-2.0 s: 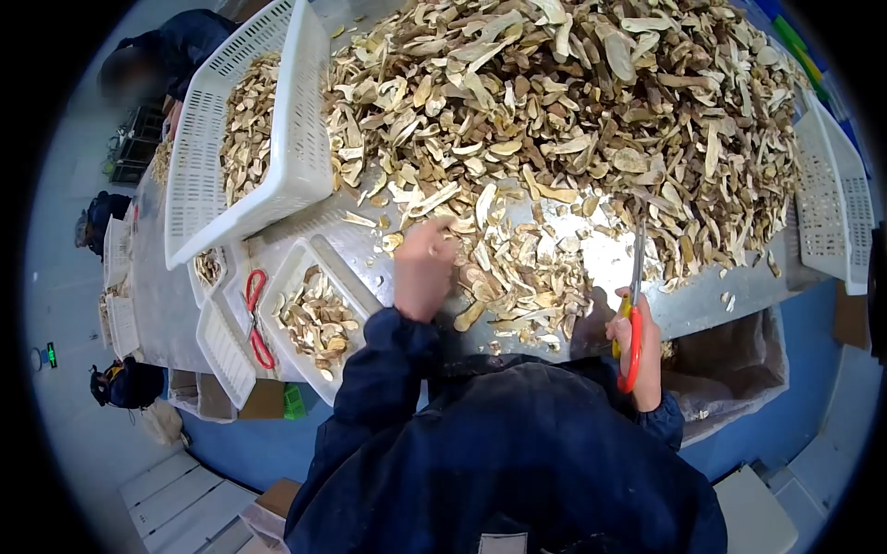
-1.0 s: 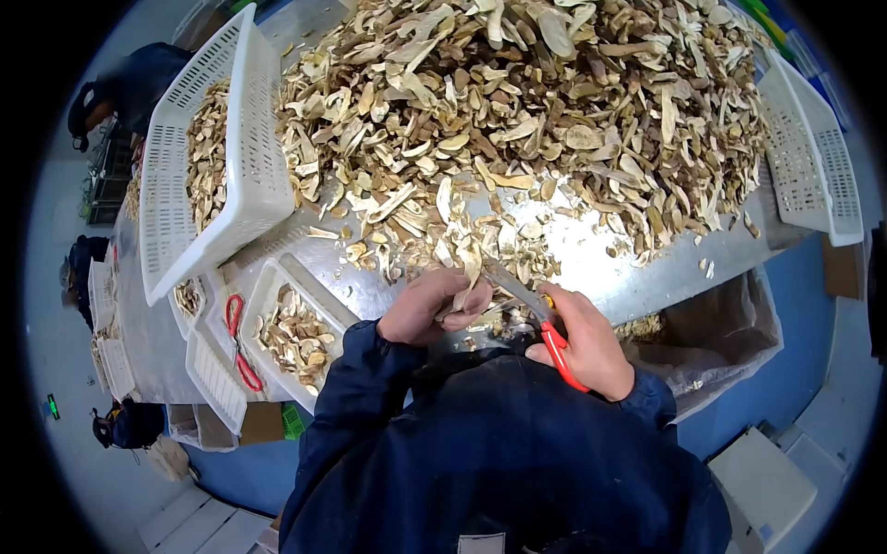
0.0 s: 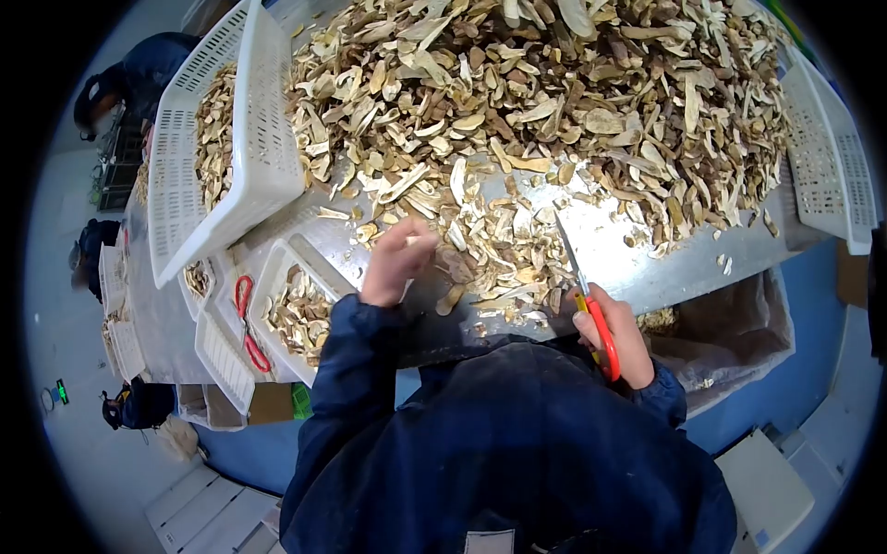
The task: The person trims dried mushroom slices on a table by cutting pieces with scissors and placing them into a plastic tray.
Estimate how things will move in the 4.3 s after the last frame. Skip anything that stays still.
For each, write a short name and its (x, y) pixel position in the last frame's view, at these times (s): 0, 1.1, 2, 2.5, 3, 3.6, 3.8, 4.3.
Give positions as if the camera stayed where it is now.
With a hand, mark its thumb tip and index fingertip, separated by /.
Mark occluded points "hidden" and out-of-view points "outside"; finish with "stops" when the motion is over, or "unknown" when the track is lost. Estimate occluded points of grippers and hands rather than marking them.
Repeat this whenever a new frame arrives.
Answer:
scissors with red and yellow handles: (586, 296) (595, 288) (597, 287) (596, 286) (594, 287) (582, 291) (584, 295) (569, 311)
tapered cream mushroom slice: hidden hidden (431, 197) (431, 215) (430, 238) (414, 213) hidden hidden
long white mushroom slice: (459, 180) (459, 180) (459, 180) (459, 180) (459, 180) (459, 180) (449, 198) (518, 258)
left hand: (434, 243)/(428, 243) (417, 235)/(413, 219) (403, 209)/(386, 188) (417, 228)/(404, 217) (429, 241)/(436, 239) (438, 216)/(437, 205) (459, 203)/(438, 184) (498, 271)/(501, 265)
right hand: (571, 314)/(575, 301) (581, 304)/(584, 289) (580, 306)/(586, 288) (579, 305)/(586, 286) (575, 309)/(584, 288) (564, 318)/(575, 288) (566, 321)/(577, 293) (550, 346)/(570, 282)

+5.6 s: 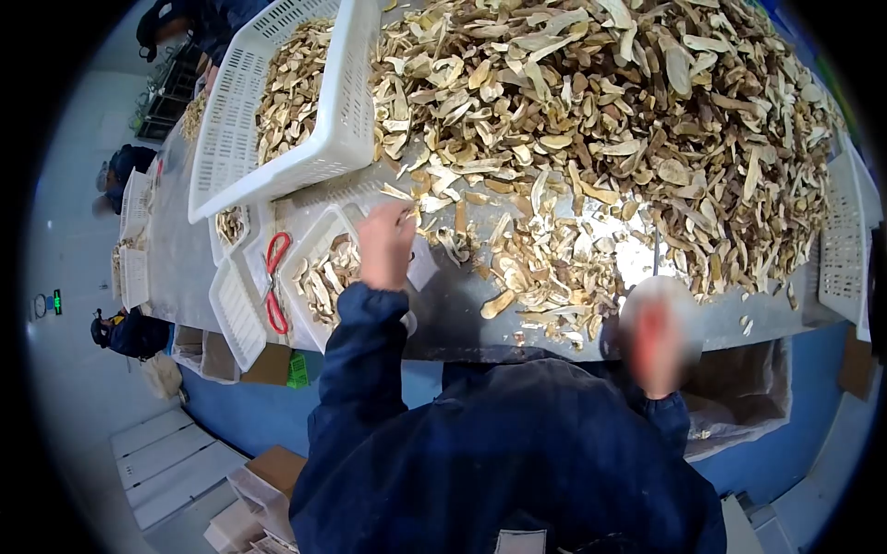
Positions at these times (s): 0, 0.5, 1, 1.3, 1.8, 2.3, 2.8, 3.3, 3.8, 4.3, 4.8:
scissors with red and yellow handles: (654, 302) (646, 310) (600, 327) (596, 312) (591, 312) (632, 298) (653, 296) (643, 293) (631, 310) (598, 322) (630, 296)
small white mushroom slice: (434, 204) (459, 227) (542, 235) (570, 256) hidden hidden hidden hidden hidden hidden hidden
narrow cream mushroom slice: hidden hidden hidden hidden hidden hidden hidden hidden (506, 239) (554, 253) hidden
left hand: (412, 222)/(410, 207) (466, 231)/(469, 220) (531, 238)/(534, 232) (553, 250)/(577, 244) (551, 252)/(571, 250) (528, 259)/(529, 250) (420, 282)/(433, 291) (459, 210)/(448, 199) (500, 236)/(502, 229) (561, 264)/(556, 252) (373, 333)/(369, 318)
right hand: (633, 310)/(650, 291) (621, 324)/(639, 298) (575, 355)/(601, 306) (565, 339)/(590, 289) (559, 334)/(588, 281) (609, 311)/(625, 288) (632, 303)/(648, 283) (623, 306)/(644, 284) (605, 325)/(629, 292) (574, 342)/(600, 293) (605, 312)/(621, 286)

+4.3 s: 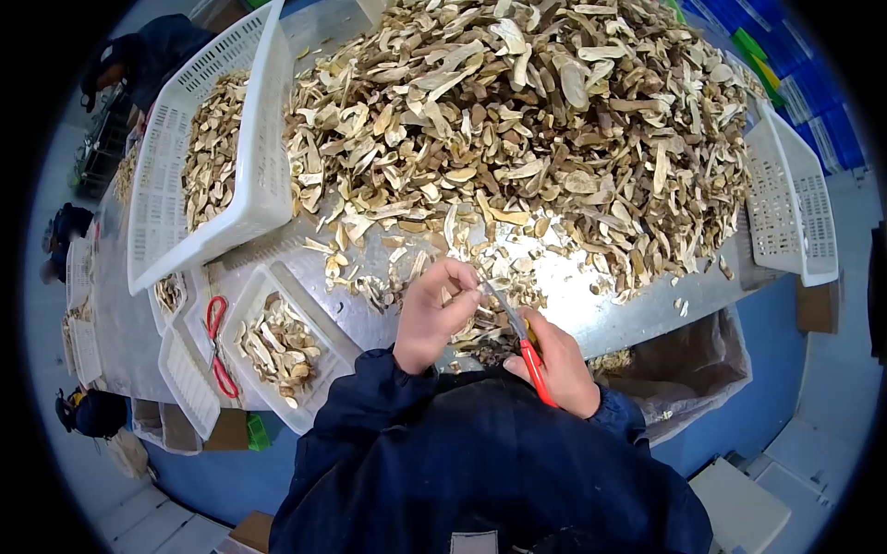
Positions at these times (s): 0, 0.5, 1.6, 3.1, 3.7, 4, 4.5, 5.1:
scissors with red and yellow handles: (524, 339) (553, 309) (567, 312) (562, 306) (536, 347) (529, 352) (565, 326) (567, 317)
small pale mushroom piece: hidden hidden hidden (355, 252) (488, 305) (472, 313) hidden hidden
left hand: (476, 294)/(470, 283) (316, 386)/(310, 372) (390, 446)/(397, 452) (368, 251)/(360, 248) (491, 311)/(475, 316) (475, 322)/(472, 331) (347, 256)/(340, 259) (324, 266)/(327, 265)
right hand: (504, 362)/(520, 312) (531, 329)/(542, 300) (542, 330)/(551, 297) (541, 321)/(559, 293) (518, 377)/(533, 318) (516, 375)/(529, 338) (543, 343)/(561, 315) (546, 333)/(562, 308)

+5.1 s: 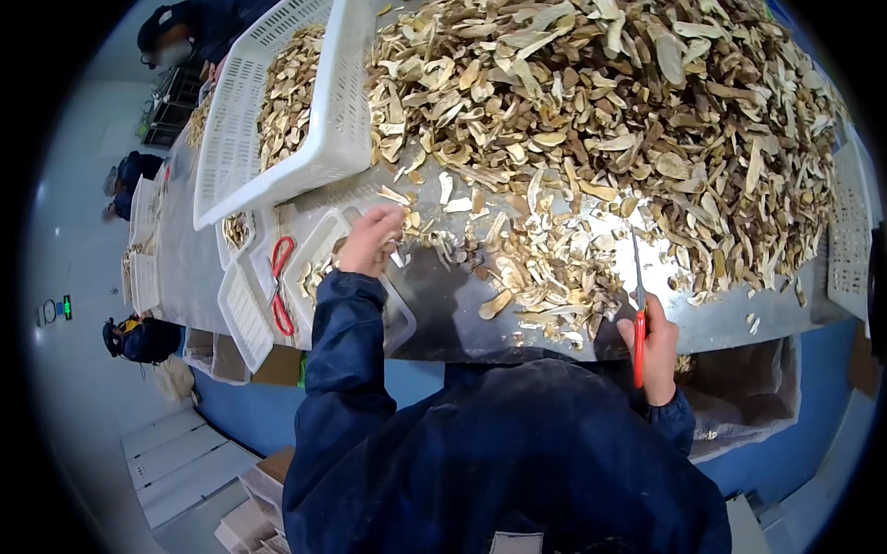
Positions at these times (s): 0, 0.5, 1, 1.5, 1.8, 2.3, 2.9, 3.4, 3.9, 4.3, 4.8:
handful of dried mushroom slices: (392, 244) (360, 209) (406, 171) (407, 159) (425, 175) (457, 204) (417, 211) (455, 197) (322, 271) hidden hidden
left hand: (397, 215)/(401, 216) (356, 189)/(362, 182) (426, 175)/(410, 167) (425, 164)/(413, 160) (402, 163)/(415, 160) (462, 209)/(456, 193) (415, 188)/(423, 177) (478, 201)/(473, 197) (326, 273)/(315, 256) (445, 236)/(432, 193) (464, 178)/(460, 164)

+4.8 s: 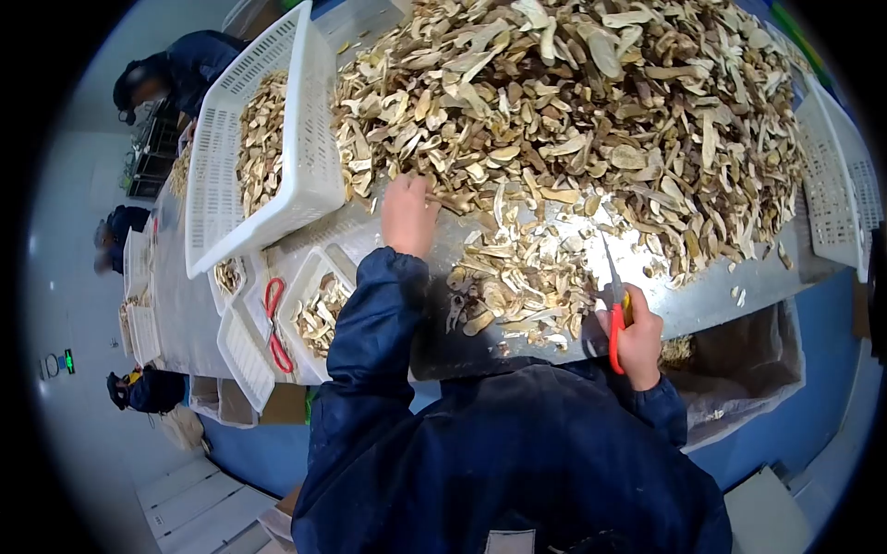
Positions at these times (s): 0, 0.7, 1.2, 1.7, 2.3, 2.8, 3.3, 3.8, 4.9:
scissors with red and yellow handles: (618, 299) (606, 326) (584, 325) (645, 290) (635, 292) (591, 322) (598, 319) (636, 295) (636, 295)
thin pale mushroom slice: hidden (527, 231) (540, 266) hidden hidden hidden hidden hidden hidden
white wedge-shaped mushroom slice: hidden hidden hidden (420, 215) (475, 241) (538, 251) (507, 252) hidden hidden
left hand: (431, 203)/(425, 191) (509, 232)/(509, 223) (535, 260)/(533, 259) (408, 218)/(405, 214) (466, 239)/(479, 224) (525, 251)/(531, 245) (506, 253)/(513, 250) (458, 212)/(452, 197) (473, 209)/(459, 213)
right hand: (599, 312)/(622, 286) (581, 352)/(606, 300) (564, 344)/(582, 314) (623, 298)/(639, 281) (611, 305)/(629, 282) (571, 346)/(596, 292) (573, 336)/(591, 306) (615, 304)/(633, 287) (615, 302)/(630, 284)

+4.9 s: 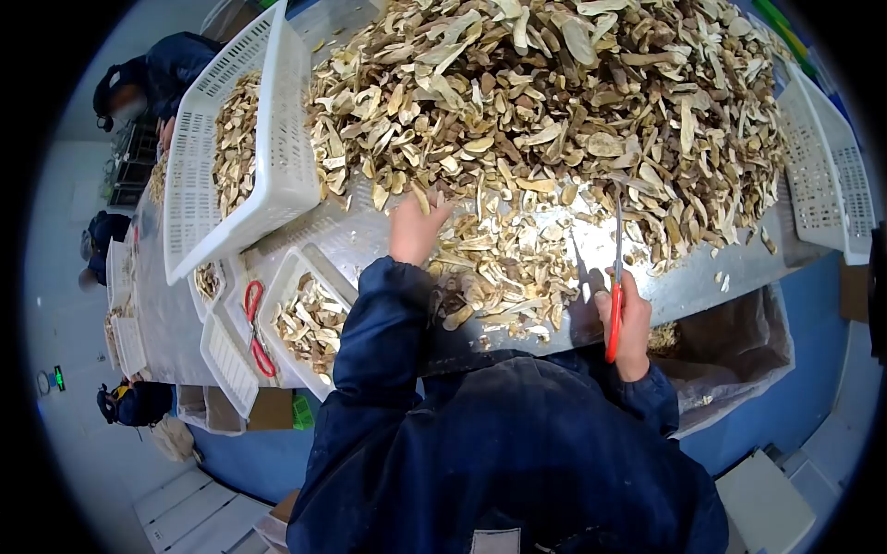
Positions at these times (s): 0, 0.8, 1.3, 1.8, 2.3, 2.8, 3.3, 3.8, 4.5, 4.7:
scissors with red and yellow handles: (617, 283) (558, 311) (571, 303) (594, 298) (598, 278) (602, 277) (594, 278) stops
long tan mushroom slice: (420, 199) (470, 261) (476, 271) hidden hidden hidden hidden hidden hidden hidden
small tan mushroom slice: hidden hidden hidden hidden hidden hidden (429, 221) (447, 248) hidden hidden
short cream mushroom slice: hidden hidden hidden hidden hidden hidden hidden hidden (389, 200) (405, 231)
left hand: (448, 202)/(434, 207) (521, 255)/(516, 244) (465, 230)/(480, 253) (474, 221)/(462, 212) (371, 255)/(391, 252) (362, 259)/(357, 240) (429, 239)/(429, 240) (464, 253)/(478, 222) (392, 200)/(381, 188) (402, 226)/(411, 207)
right hand: (596, 290)/(611, 272) (537, 340)/(548, 291) (549, 322)/(553, 297) (573, 311)/(581, 293) (578, 294)/(589, 281) (582, 290)/(594, 279) (575, 292)/(591, 278) stops

